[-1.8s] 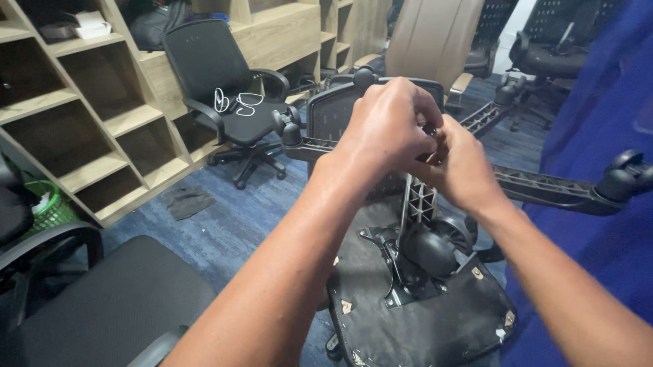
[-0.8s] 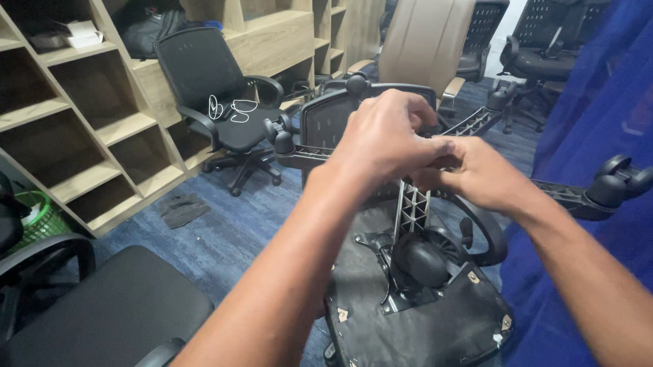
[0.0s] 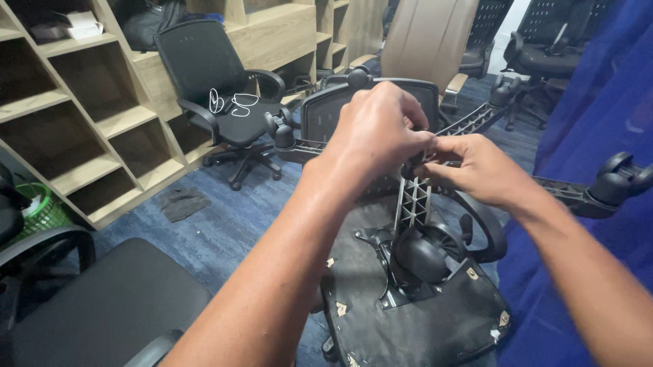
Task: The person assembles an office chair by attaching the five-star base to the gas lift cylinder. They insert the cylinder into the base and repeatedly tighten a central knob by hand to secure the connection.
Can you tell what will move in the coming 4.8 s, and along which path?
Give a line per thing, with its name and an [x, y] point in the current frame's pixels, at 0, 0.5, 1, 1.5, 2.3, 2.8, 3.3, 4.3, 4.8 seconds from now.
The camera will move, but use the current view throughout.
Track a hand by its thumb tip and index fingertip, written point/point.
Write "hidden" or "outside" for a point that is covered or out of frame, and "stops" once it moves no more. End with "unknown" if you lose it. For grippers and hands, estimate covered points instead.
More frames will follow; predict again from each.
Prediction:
black-handled screwdriver: [416, 153] [415, 149] [418, 136] [417, 140] [418, 142] [413, 142] [411, 140] [409, 151] [414, 142]
left hand: [426, 139]/[420, 127] [427, 138]/[414, 126] [428, 141]/[417, 123] [430, 147]/[410, 127] [414, 138]/[416, 125] [430, 135]/[402, 124] [432, 142]/[413, 130] [415, 139]/[413, 125] [425, 138]/[404, 126]
right hand: [426, 169]/[413, 161] [401, 177]/[401, 152] [394, 164]/[417, 149] [402, 176]/[413, 157] [399, 173]/[409, 147] [420, 165]/[411, 163] [412, 174]/[399, 166] [391, 174]/[416, 165] [399, 178]/[403, 158]

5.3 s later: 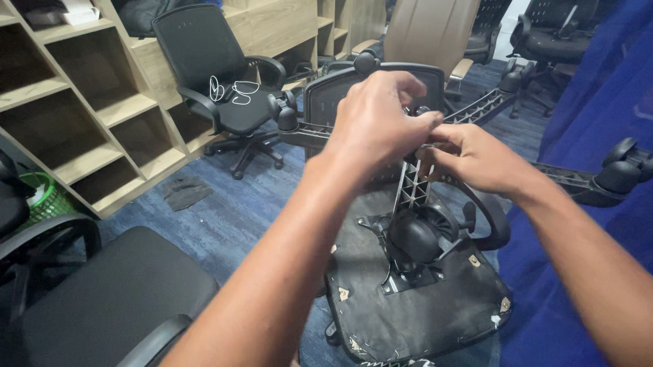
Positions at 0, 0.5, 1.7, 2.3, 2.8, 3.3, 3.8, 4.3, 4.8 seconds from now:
black-handled screwdriver: [421, 122] [418, 127] [417, 131] [420, 119] [424, 125] [420, 128] [422, 128] [415, 124] [421, 137]
left hand: [437, 114]/[417, 90] [420, 130]/[436, 110] [423, 118]/[417, 105] [414, 114]/[428, 100] [424, 115]/[418, 104] [434, 107]/[405, 108] [431, 112]/[429, 100] [410, 126]/[429, 108] [422, 114]/[425, 105]
right hand: [421, 154]/[408, 150] [403, 162]/[408, 135] [396, 157]/[406, 131] [397, 148]/[417, 121] [406, 150]/[426, 135] [418, 151]/[418, 136] [417, 152]/[410, 148] [394, 156]/[410, 127] [391, 148]/[412, 131]

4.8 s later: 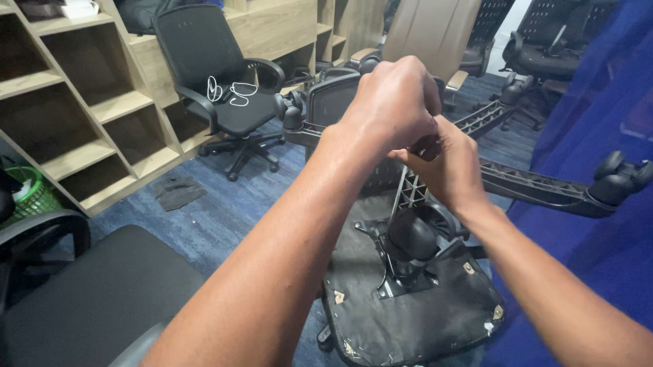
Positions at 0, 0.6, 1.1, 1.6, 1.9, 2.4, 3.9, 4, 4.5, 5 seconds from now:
black five-star chair base with casters: [416, 158] [416, 158] [416, 158] [416, 158] [416, 158] [416, 158] [416, 158] [416, 158] [427, 135] [388, 127]
black-handled screwdriver: [425, 143] [430, 140] [422, 131] [411, 140] [403, 131] [409, 126] [416, 96] [423, 83] [403, 100] [378, 108]
left hand: [428, 121]/[431, 112] [432, 115]/[429, 109] [429, 117]/[410, 106] [434, 121]/[421, 101] [413, 112]/[411, 101] [434, 108]/[400, 96] [410, 81]/[411, 57] [409, 91]/[412, 60] [369, 125]/[373, 107] [363, 126]/[359, 111]
right hand: [395, 153]/[416, 136] [405, 154]/[418, 135] [410, 156]/[413, 136] [408, 159]/[403, 144] [398, 155]/[410, 139] [404, 154]/[405, 139] [405, 121]/[409, 94] [411, 112]/[418, 88] [413, 103]/[410, 84] [384, 118]/[383, 95]

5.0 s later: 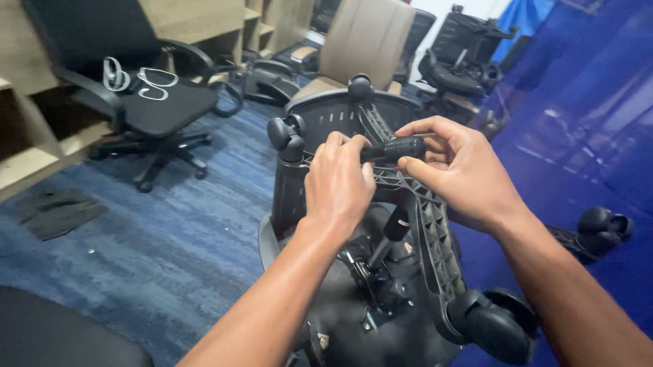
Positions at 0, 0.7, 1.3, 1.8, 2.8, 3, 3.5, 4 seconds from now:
black five-star chair base with casters: [410, 179] [383, 167] [395, 175] [403, 178] [403, 181] [401, 183] [399, 183] [406, 180]
black-handled screwdriver: [391, 151] [376, 152] [388, 155] [383, 171] [377, 175] [384, 168] [385, 171] [383, 174]
left hand: [369, 167]/[365, 150] [367, 170]/[359, 144] [380, 188]/[363, 151] [371, 190]/[372, 160] [372, 190]/[371, 169] [372, 184]/[373, 165] [369, 184]/[374, 163] [372, 188]/[370, 162]
right hand: [401, 166]/[399, 138] [385, 159]/[397, 146] [388, 156]/[404, 158] [384, 177]/[383, 166] [397, 173]/[397, 195] [391, 184]/[393, 162] [390, 188]/[398, 161] [400, 164]/[393, 194]

